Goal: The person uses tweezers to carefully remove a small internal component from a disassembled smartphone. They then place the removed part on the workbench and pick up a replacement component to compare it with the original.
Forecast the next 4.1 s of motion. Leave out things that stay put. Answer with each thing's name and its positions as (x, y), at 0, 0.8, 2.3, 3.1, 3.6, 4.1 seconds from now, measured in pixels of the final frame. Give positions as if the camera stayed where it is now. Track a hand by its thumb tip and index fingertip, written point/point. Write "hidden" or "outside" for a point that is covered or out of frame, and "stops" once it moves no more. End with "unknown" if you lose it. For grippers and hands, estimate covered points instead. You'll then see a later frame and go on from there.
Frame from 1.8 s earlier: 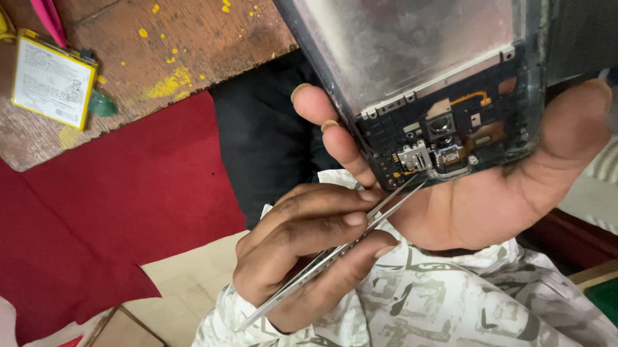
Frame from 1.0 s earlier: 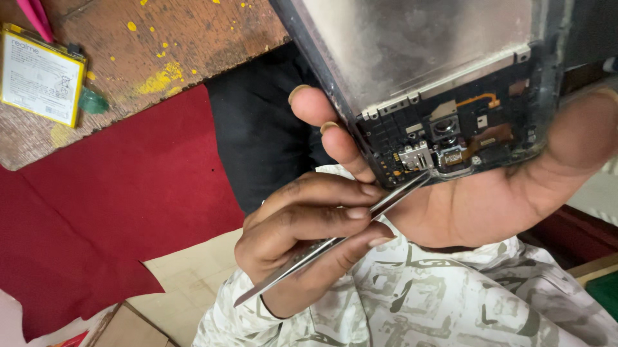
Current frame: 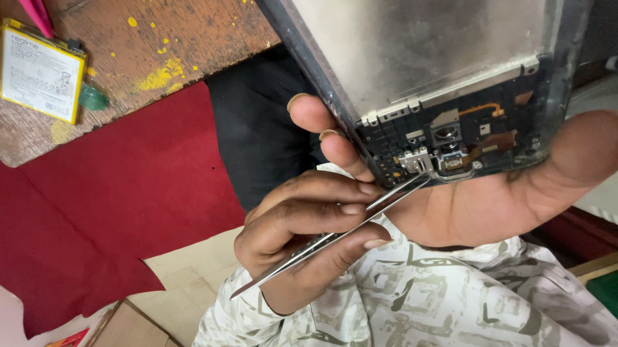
disassembled smartphone frame: (425, 66) (421, 68) (409, 68) (406, 68) stops
right hand: (603, 127)/(384, 85) (613, 126)/(406, 65) (593, 90)/(403, 58) (576, 92)/(396, 47) (576, 100)/(388, 55) (577, 100)/(408, 59)

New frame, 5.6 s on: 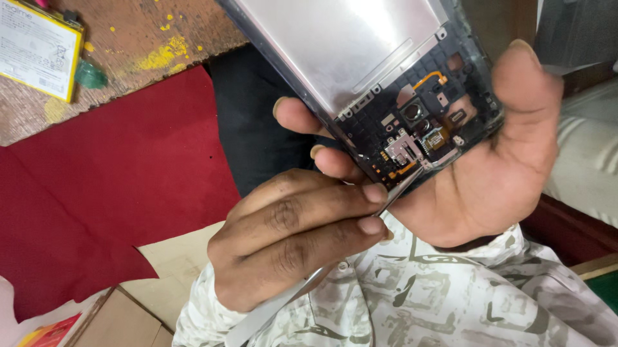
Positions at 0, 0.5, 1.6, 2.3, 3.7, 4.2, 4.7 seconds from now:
disassembled smartphone frame: (372, 63) (325, 77) (277, 55) (292, 85) (305, 104) (306, 110) (248, 61)
metal tweezers: (323, 267) (376, 185) (334, 113) (350, 102) (360, 113) (362, 118) hidden
left hand: (382, 247)/(380, 221) (349, 225)/(361, 208) (314, 161)/(327, 120) (310, 137)/(330, 117) (325, 137)/(347, 129) (323, 141)/(344, 131) (286, 103)/(298, 96)
right hand: (535, 26)/(351, 46) (435, 66)/(329, 85) (360, 11)/(290, 55) (373, 37)/(327, 59) (406, 58)/(358, 65) (413, 66)/(361, 71) (352, 10)/(294, 22)

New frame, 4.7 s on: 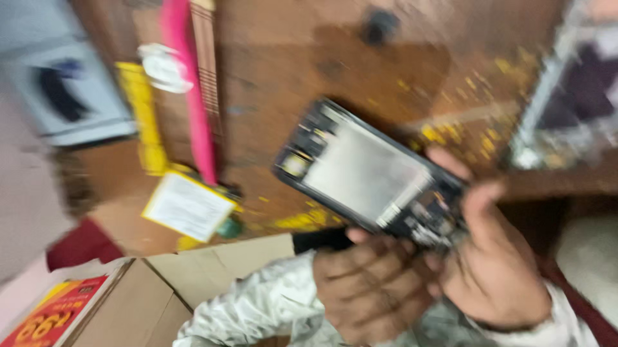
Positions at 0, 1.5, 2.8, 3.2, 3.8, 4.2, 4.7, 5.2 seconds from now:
disassembled smartphone frame: (372, 175) (374, 297) (404, 288) (380, 281) (375, 282) (385, 274) (402, 284) (409, 281)
left hand: (413, 278)/(427, 278) outside outside outside outside outside outside outside
right hand: (502, 189)/(431, 156) outside/(447, 275) (544, 303)/(453, 278) (555, 320)/(455, 265) (551, 337)/(466, 268) (561, 345)/(505, 273) outside/(520, 278) outside/(541, 278)

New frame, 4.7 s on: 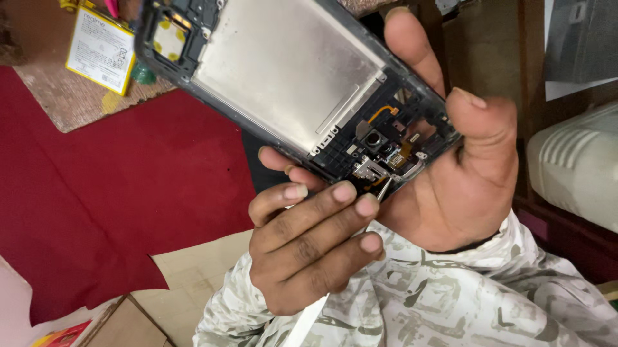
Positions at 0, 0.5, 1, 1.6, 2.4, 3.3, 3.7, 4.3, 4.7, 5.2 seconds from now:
disassembled smartphone frame: (299, 82) (306, 81) (321, 83) (308, 91) (372, 86) (357, 77) (367, 78) (347, 80) (357, 75) (351, 75)
metal tweezers: (319, 304) (301, 298) (314, 296) (344, 328) (393, 229) (393, 233) (396, 235) (391, 230) (387, 237) (387, 229)
left hand: (377, 240)/(373, 235) (352, 271)/(363, 237) (363, 251)/(366, 236) (375, 251)/(386, 244) (399, 270)/(389, 264) (408, 237)/(388, 230) (402, 253)/(389, 236) (398, 237)/(387, 233) (385, 222)/(391, 228) (394, 221)/(388, 223)
right hand: (468, 97)/(398, 30) (467, 101)/(412, 17) (483, 92)/(416, 11) (460, 79)/(398, 52) (512, 98)/(385, 50) (525, 140)/(460, 29) (528, 137)/(449, 39) (545, 152)/(445, 75) (566, 171)/(459, 97) (566, 168)/(433, 111)

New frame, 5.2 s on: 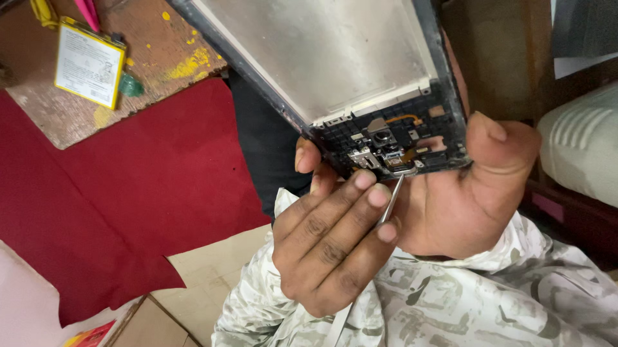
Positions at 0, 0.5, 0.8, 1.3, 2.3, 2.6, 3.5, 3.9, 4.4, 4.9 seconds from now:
disassembled smartphone frame: (340, 63) (368, 59) (368, 58) (367, 59) (367, 58) (386, 59) (414, 55) (412, 58) (375, 65) (377, 64)
metal tweezers: (382, 222) (372, 249) (264, 265) (365, 220) (341, 231) (331, 232) (282, 253) (284, 249) (269, 209) (270, 212)
left hand: (390, 213)/(383, 216) (395, 262)/(365, 253) (329, 240)/(278, 233) (391, 223)/(366, 212) (369, 239)/(336, 232) (363, 228)/(332, 222) (354, 236)/(312, 198) (354, 235)/(313, 193) (318, 212)/(305, 175) (316, 214)/(298, 176)
right hand: (572, 151)/(428, 96) (516, 85)/(351, 111) (539, 66)/(372, 69) (541, 81)/(361, 86) (543, 72)/(362, 58) (544, 74)/(381, 72) (554, 88)/(419, 72) (545, 96)/(407, 92) (520, 77)/(385, 86) (511, 98)/(379, 83)

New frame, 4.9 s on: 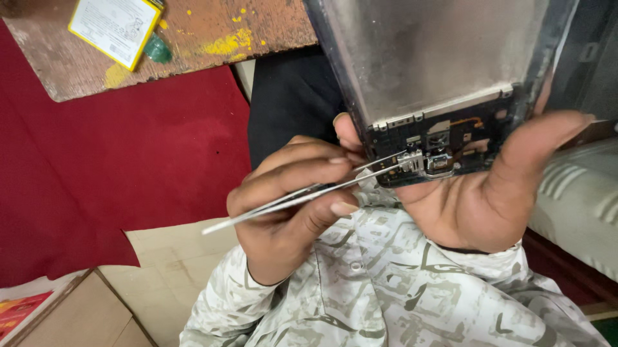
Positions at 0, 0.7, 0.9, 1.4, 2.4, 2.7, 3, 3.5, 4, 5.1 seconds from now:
disassembled smartphone frame: (435, 69) (444, 71) (443, 71) (442, 73) (402, 13) outside outside outside outside outside
metal tweezers: (307, 196) (310, 209) (309, 210) (306, 212) (296, 160) (294, 162) (283, 98) (298, 127) (275, 91) outside
left hand: (355, 206)/(344, 165) (361, 218)/(351, 179) (361, 221)/(349, 179) (360, 222)/(348, 179) (341, 146)/(339, 123) (346, 127)/(339, 105) (315, 82)/(323, 59) (346, 98)/(336, 83) (319, 76)/(314, 54) (362, 88)/(354, 34)
right hand: (559, 127)/(433, 89) (570, 133)/(428, 103) (570, 134)/(431, 106) (568, 136)/(432, 95) (523, 67)/(397, 28) (517, 10)/outside (493, 11)/outside outside outside outside

